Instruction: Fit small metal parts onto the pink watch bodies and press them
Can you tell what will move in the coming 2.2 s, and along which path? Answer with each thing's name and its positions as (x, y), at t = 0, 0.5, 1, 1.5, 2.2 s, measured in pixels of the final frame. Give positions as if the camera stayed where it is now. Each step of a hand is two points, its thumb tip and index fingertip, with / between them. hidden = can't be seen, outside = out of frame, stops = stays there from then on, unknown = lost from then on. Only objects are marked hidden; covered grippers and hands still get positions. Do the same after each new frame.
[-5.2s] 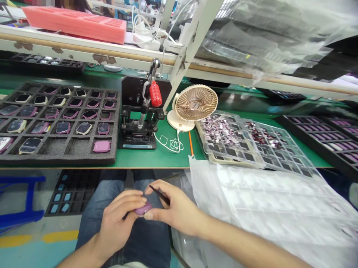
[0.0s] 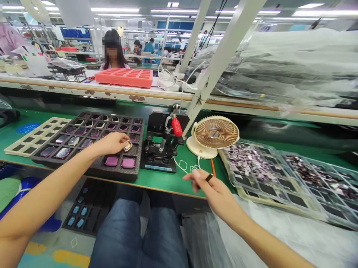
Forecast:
open watch body with yellow insert: (128, 146) (147, 193) (153, 210) (153, 213) (148, 265)
black tweezers: (208, 178) (186, 195) (191, 233) (192, 237) outside
left hand: (131, 144)/(132, 141) (147, 188)/(150, 184) (159, 208)/(160, 201) (160, 211)/(161, 204) outside/(163, 239)
right hand: (193, 172)/(185, 181) (178, 199)/(174, 190) (169, 223)/(159, 215) (170, 227)/(159, 219) outside

